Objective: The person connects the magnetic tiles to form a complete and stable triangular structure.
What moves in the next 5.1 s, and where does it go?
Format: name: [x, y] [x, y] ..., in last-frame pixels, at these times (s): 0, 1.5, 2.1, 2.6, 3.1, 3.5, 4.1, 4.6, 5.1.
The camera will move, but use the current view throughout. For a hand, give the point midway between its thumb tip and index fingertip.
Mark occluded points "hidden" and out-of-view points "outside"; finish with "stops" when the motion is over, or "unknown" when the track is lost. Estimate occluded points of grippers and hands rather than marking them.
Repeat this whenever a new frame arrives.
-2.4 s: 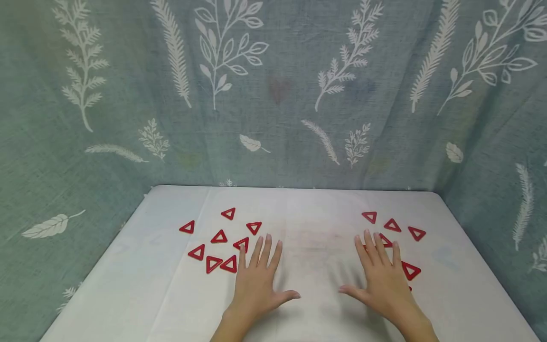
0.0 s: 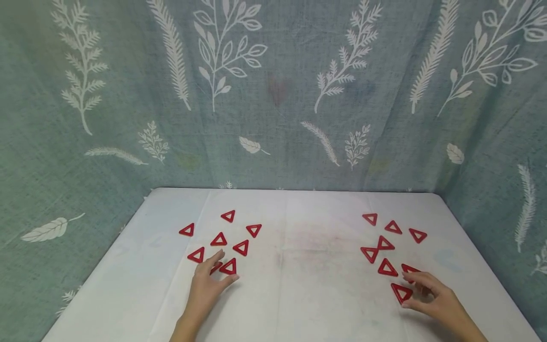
red and yellow triangular magnetic tile: [229, 267] [238, 274] [243, 274] [251, 272] [261, 271] [269, 270] [281, 270] [295, 270] [299, 273]
red and yellow triangular magnetic tile: [402, 294] [394, 298] [377, 293] [366, 291] [350, 286] [343, 283] [331, 277] [322, 275] [316, 273]
left hand: [221, 262] [229, 271] [234, 272] [243, 269] [251, 268] [260, 267] [272, 267] [285, 268] [290, 268]
right hand: [389, 286] [381, 297] [368, 292] [356, 290] [340, 285] [334, 282] [321, 277] [313, 273] [306, 271]

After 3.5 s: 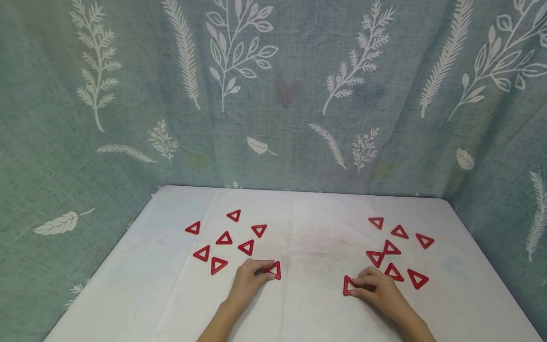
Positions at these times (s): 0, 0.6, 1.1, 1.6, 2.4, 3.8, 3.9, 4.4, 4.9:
red and yellow triangular magnetic tile: [275, 270] [287, 270] [300, 272] stops
red and yellow triangular magnetic tile: [350, 286] [337, 280] [328, 277] [322, 275] [316, 275] stops
left hand: [265, 268] [277, 267] [290, 269] [295, 270] [298, 269] [294, 267] stops
right hand: [339, 285] [327, 279] [318, 275] [311, 273] [307, 274] [358, 269] [364, 267] [379, 270] [378, 276]

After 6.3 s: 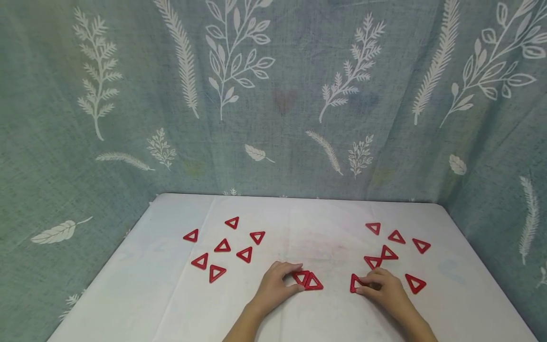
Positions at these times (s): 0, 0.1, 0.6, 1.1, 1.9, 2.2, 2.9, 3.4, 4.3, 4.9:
red and yellow triangular magnetic tile: [356, 284] [353, 284] [339, 279] [330, 277] [323, 278] [322, 277] [320, 275] stops
right hand: [346, 283] [342, 282] [329, 278] [319, 275] [314, 274] [317, 270] [342, 273] [374, 273] [366, 264] [361, 264]

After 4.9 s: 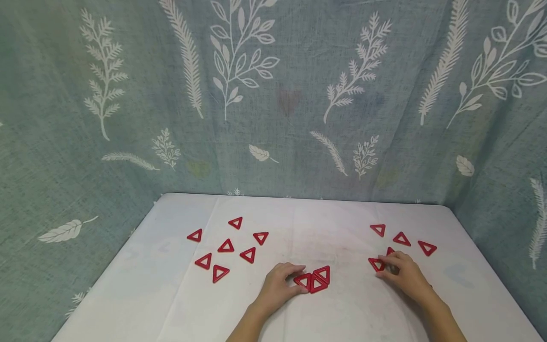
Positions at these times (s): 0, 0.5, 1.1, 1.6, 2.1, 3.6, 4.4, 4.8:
red and yellow triangular magnetic tile: [323, 274] [323, 272] [323, 272] [323, 270] [321, 267] [317, 261] [312, 267] [310, 267]
red and yellow triangular magnetic tile: [377, 264] [374, 269] [368, 273] [357, 277] [344, 280] [329, 278] stops
left hand: [297, 276] [298, 279] [298, 280] [298, 278] [298, 277] [301, 277] [294, 262] [296, 263]
right hand: [366, 266] [360, 271] [358, 272] [348, 278] [336, 280] [323, 281] stops

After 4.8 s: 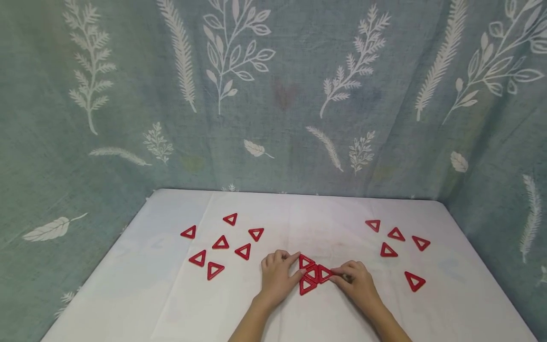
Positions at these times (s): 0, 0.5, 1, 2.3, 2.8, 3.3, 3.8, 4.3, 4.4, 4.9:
red and yellow triangular magnetic tile: [306, 285] [308, 286] [309, 287] [311, 287] [311, 287] [309, 287] [308, 285] [307, 282] [306, 281] [301, 274]
left hand: [291, 260] [292, 262] [292, 261] [295, 267] [297, 268] [299, 269] [296, 271] [296, 278] [296, 278] [287, 274]
right hand: [320, 273] [317, 274] [317, 275] [316, 271] [312, 273] [309, 275] [311, 269] [307, 261] [307, 262] [309, 268]

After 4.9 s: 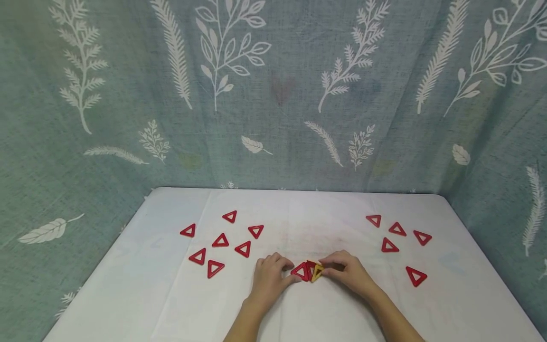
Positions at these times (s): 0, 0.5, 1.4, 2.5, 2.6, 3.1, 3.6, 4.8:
red and yellow triangular magnetic tile: [301, 272] [301, 274] [309, 273] [307, 260] [308, 258] [307, 248] [307, 236] [306, 213]
red and yellow triangular magnetic tile: [311, 272] [313, 275] [314, 278] [311, 265] [311, 262] [311, 252] [310, 240] [309, 215]
red and yellow triangular magnetic tile: [312, 265] [314, 270] [315, 270] [314, 259] [315, 257] [314, 247] [313, 235] [312, 212]
red and yellow triangular magnetic tile: [317, 273] [317, 277] [315, 277] [311, 263] [311, 261] [311, 250] [310, 238] [309, 214]
left hand: [287, 272] [285, 274] [297, 274] [295, 264] [294, 262] [294, 251] [294, 239] [292, 216]
right hand: [309, 265] [312, 274] [312, 277] [308, 266] [307, 263] [307, 253] [306, 241] [305, 218]

